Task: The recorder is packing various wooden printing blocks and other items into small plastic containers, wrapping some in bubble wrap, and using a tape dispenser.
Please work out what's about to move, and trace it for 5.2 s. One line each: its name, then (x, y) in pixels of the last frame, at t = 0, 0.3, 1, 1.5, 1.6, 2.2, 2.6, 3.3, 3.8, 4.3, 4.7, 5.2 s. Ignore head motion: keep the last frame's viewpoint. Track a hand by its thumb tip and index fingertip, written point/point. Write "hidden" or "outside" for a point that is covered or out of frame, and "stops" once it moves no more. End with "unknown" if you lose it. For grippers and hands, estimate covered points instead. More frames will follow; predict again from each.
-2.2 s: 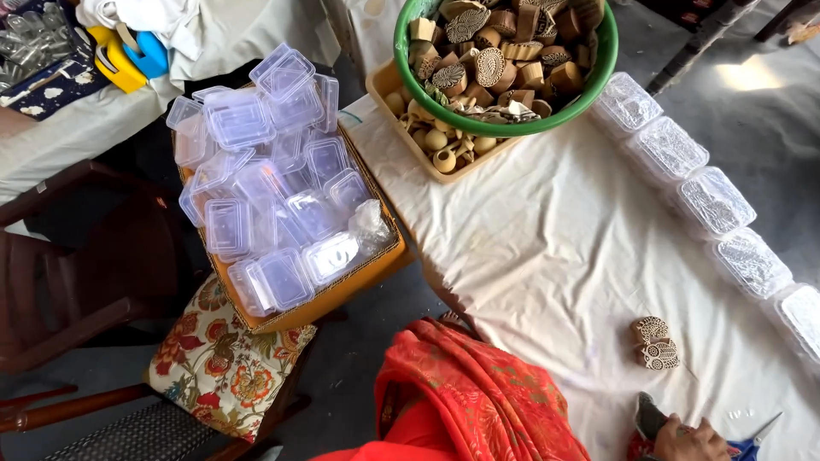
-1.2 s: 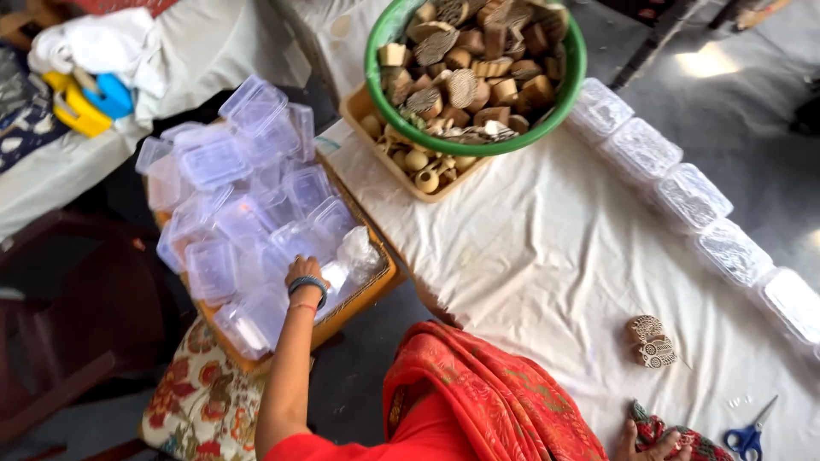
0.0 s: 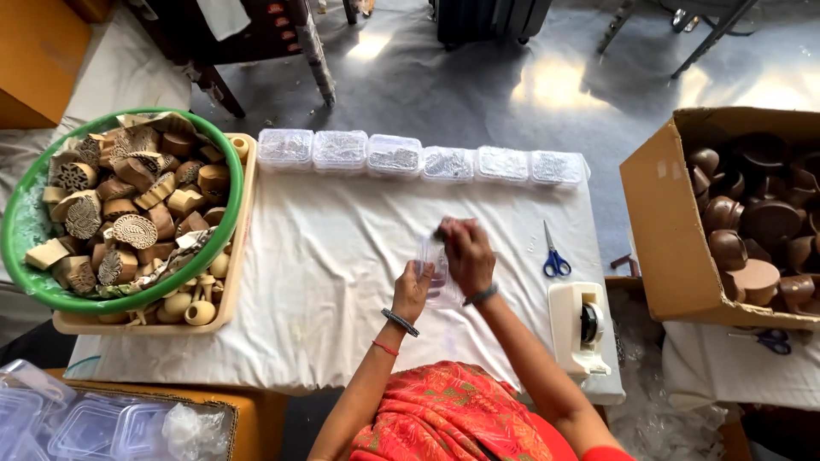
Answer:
clear plastic hinged container: (437, 270) (409, 243) (436, 265) (436, 269) (453, 273) (453, 269) (452, 257) (452, 277) (451, 281) (453, 279) (444, 261) (455, 261)
red patterned wiping cloth: (446, 236) (432, 261) (469, 282) (481, 278) (472, 262) (478, 275) (480, 285) (509, 266) (476, 266) (478, 273) (465, 280) (475, 279)
left hand: (429, 263)/(431, 268) (402, 249)/(405, 258) (419, 262)/(426, 252) (412, 259)/(423, 248) (431, 263)/(446, 257) (436, 259)/(447, 254) (431, 259)/(409, 246) (429, 256)/(435, 255) (434, 267)/(439, 258) (422, 257)/(433, 254) (408, 260)/(420, 255) (428, 269)/(428, 258)
right hand: (447, 237)/(450, 225) (424, 292)/(423, 276) (463, 259)/(460, 253) (489, 256)/(484, 249) (481, 250)/(475, 239) (482, 261)/(478, 255) (475, 276)/(480, 265) (529, 243)/(522, 241) (469, 260)/(470, 247) (481, 244)/(474, 238) (469, 272)/(472, 264) (474, 266)/(476, 255)

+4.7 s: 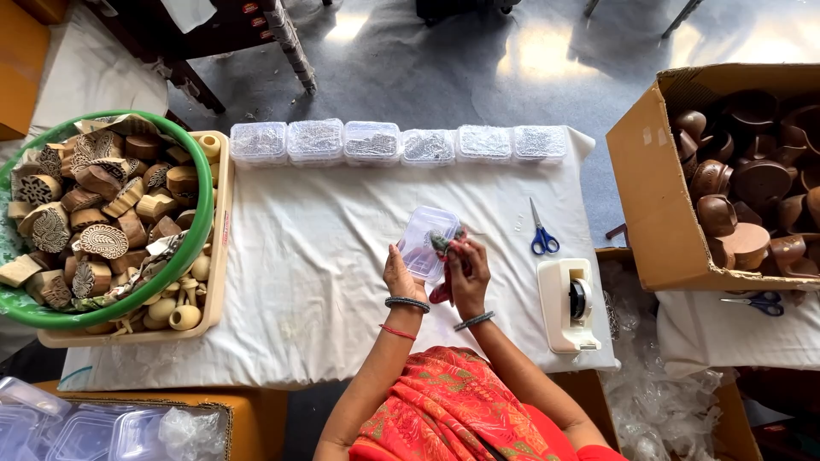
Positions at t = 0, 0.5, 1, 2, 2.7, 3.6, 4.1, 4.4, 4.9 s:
clear plastic hinged container: (428, 243) (437, 242) (428, 250) (429, 248) (408, 237) (403, 239) (418, 246) (412, 240) (422, 252)
red patterned wiping cloth: (447, 261) (460, 263) (470, 260) (467, 252) (412, 266) (416, 279) (426, 228) (421, 284) (487, 296)
left hand: (392, 245)/(404, 239) (412, 252)/(412, 241) (398, 235)/(400, 226) (396, 248)/(402, 241) (385, 242)/(383, 233) (393, 253)/(408, 245) (400, 248)/(412, 251) (382, 250)/(398, 245) (387, 241)/(398, 243)
right hand: (451, 253)/(453, 245) (457, 246)/(460, 235) (467, 233)/(465, 226) (471, 233)/(475, 224) (422, 282)/(412, 267) (423, 268)/(421, 262) (432, 223)/(433, 205) (435, 280)/(424, 260) (447, 276)/(450, 224)

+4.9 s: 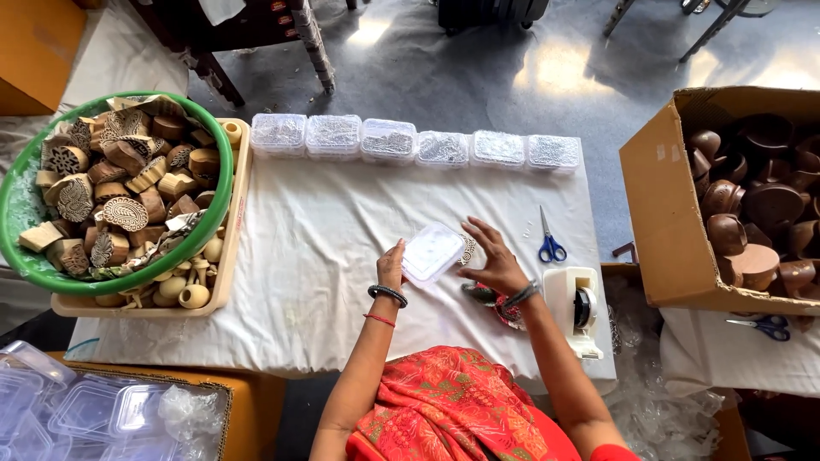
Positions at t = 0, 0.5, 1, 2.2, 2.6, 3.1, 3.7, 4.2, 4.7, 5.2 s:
clear plastic hinged container: (432, 252) (427, 255) (426, 257) (430, 243) (435, 250) (441, 258) (434, 245) (416, 224) (429, 214) (424, 210)
red patterned wiping cloth: (497, 301) (497, 301) (497, 301) (498, 270) (506, 259) (440, 215) (455, 204) (456, 220) (432, 238) (435, 239)
left hand: (398, 238)/(409, 241) (403, 264)/(390, 237) (426, 267)/(388, 232) (401, 223)/(412, 229) (405, 227)/(418, 230) (421, 237)/(433, 238) (415, 226)/(422, 235) (383, 217)/(405, 220) (395, 211)/(416, 220) (400, 215)/(417, 220)
right hand: (457, 276)/(463, 225) (435, 275)/(436, 248) (447, 261)/(445, 244) (481, 300)/(509, 259) (506, 281)/(511, 256) (436, 243)/(433, 222) (448, 232)/(453, 213) (459, 240)/(459, 225) (416, 274)/(414, 248) (424, 260)/(424, 250)

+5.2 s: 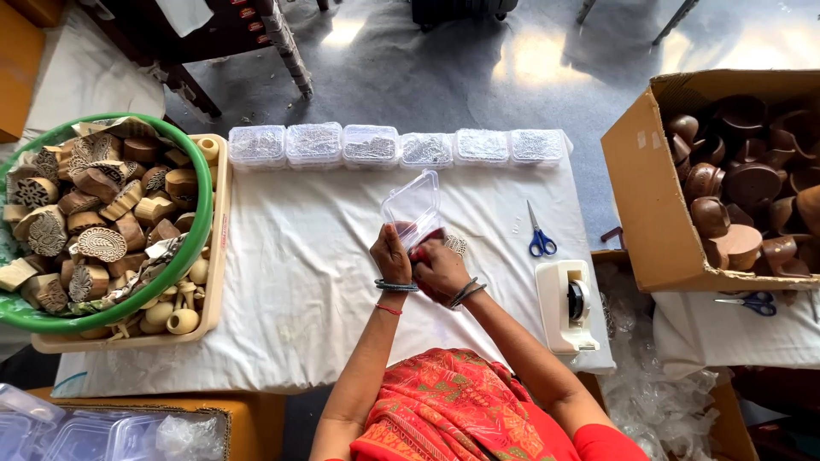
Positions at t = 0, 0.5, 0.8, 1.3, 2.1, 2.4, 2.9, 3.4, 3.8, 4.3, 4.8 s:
clear plastic hinged container: (414, 215) (428, 218) (448, 248) (447, 245) (434, 209) (428, 205) (409, 208) (418, 215) (431, 211) (377, 215) (395, 224)
red patterned wiping cloth: (425, 248) (420, 287) (421, 294) (420, 296) (433, 237) (425, 248) (434, 251) (413, 281) (437, 250) (453, 253) (443, 254)
left hand: (389, 223)/(408, 226) (403, 220)/(406, 211) (455, 249)/(438, 215) (439, 249)/(438, 229) (415, 201)/(413, 214) (402, 208)/(411, 219) (387, 223)/(403, 223) (386, 211)/(402, 213) (406, 204)/(417, 214) (340, 230)/(361, 218) (364, 239)/(385, 231)
right hand: (418, 265)/(418, 255) (417, 270)/(404, 250) (417, 267)/(414, 267) (417, 273)/(410, 257) (432, 259)/(426, 226) (423, 275)/(416, 256) (437, 236)/(431, 215) (413, 291)/(396, 268) (446, 269)/(437, 254) (450, 258)/(452, 235) (435, 256)/(444, 231)

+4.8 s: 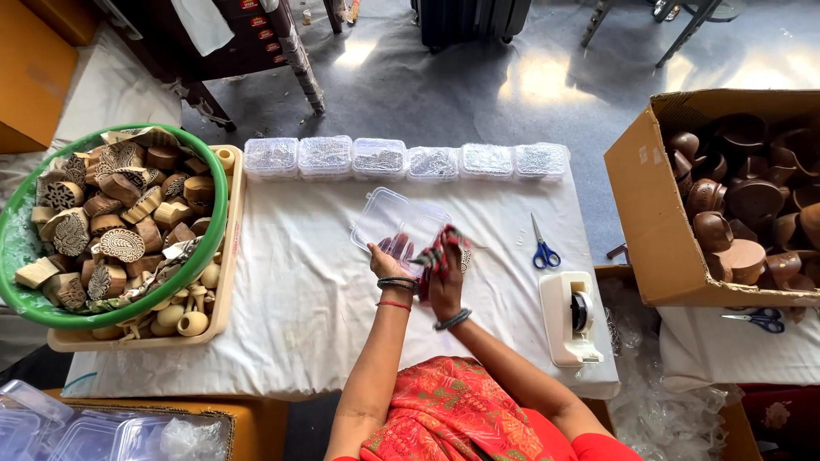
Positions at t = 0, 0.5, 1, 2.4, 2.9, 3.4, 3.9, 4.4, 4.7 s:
clear plastic hinged container: (397, 230) (424, 233) (435, 233) (431, 229) (429, 231) (431, 228) (440, 242) (432, 260) (441, 287)
red patterned wiping cloth: (442, 259) (459, 262) (463, 263) (443, 242) (450, 252) (445, 247) (460, 276) (481, 276) (469, 274)
left hand: (366, 244)/(387, 237) (384, 218)/(403, 225) (405, 207)/(415, 199) (417, 235)/(439, 233) (415, 245)/(429, 242) (428, 246)/(436, 239) (433, 253)/(436, 234) (419, 259)/(417, 235) (422, 269)/(421, 228)
right hand: (435, 261)/(444, 236) (470, 218)/(448, 229) (464, 224)/(445, 228) (435, 260)/(436, 245) (444, 266)/(445, 237) (429, 266)/(437, 234) (483, 228)/(465, 230) (488, 243)/(478, 241) (453, 265)/(446, 261)

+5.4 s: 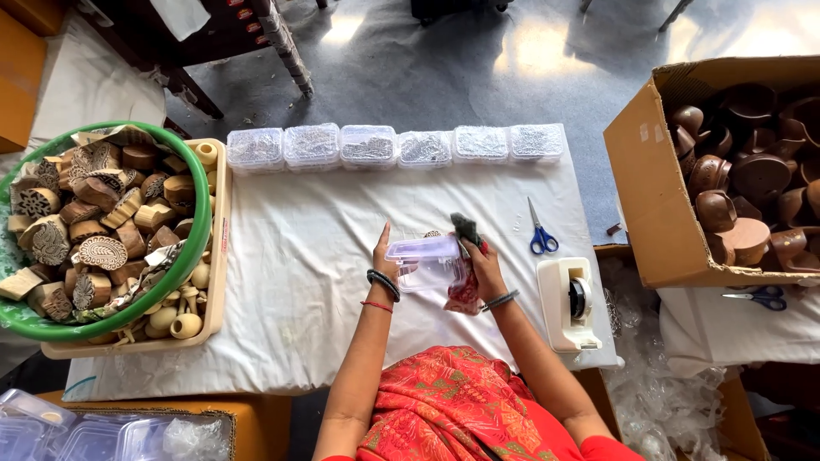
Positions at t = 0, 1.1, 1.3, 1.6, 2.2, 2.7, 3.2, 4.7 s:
red patterned wiping cloth: (465, 266) (473, 241) (431, 253) (449, 246) (475, 270) (451, 258) (450, 264) (486, 296)
left hand: (400, 238)/(389, 221) (404, 248)/(401, 227) (404, 246)/(394, 224) (403, 257)/(397, 227) (407, 251)/(402, 239) (420, 255)/(425, 256) (422, 258)/(423, 256) (402, 244)/(414, 241)
right hand: (464, 241)/(457, 237) (460, 232)/(463, 219) (418, 266)/(421, 249) (433, 243)/(439, 231) (475, 251)/(483, 240) (439, 252)/(443, 239) (443, 234)/(446, 223) (435, 258)/(438, 249)

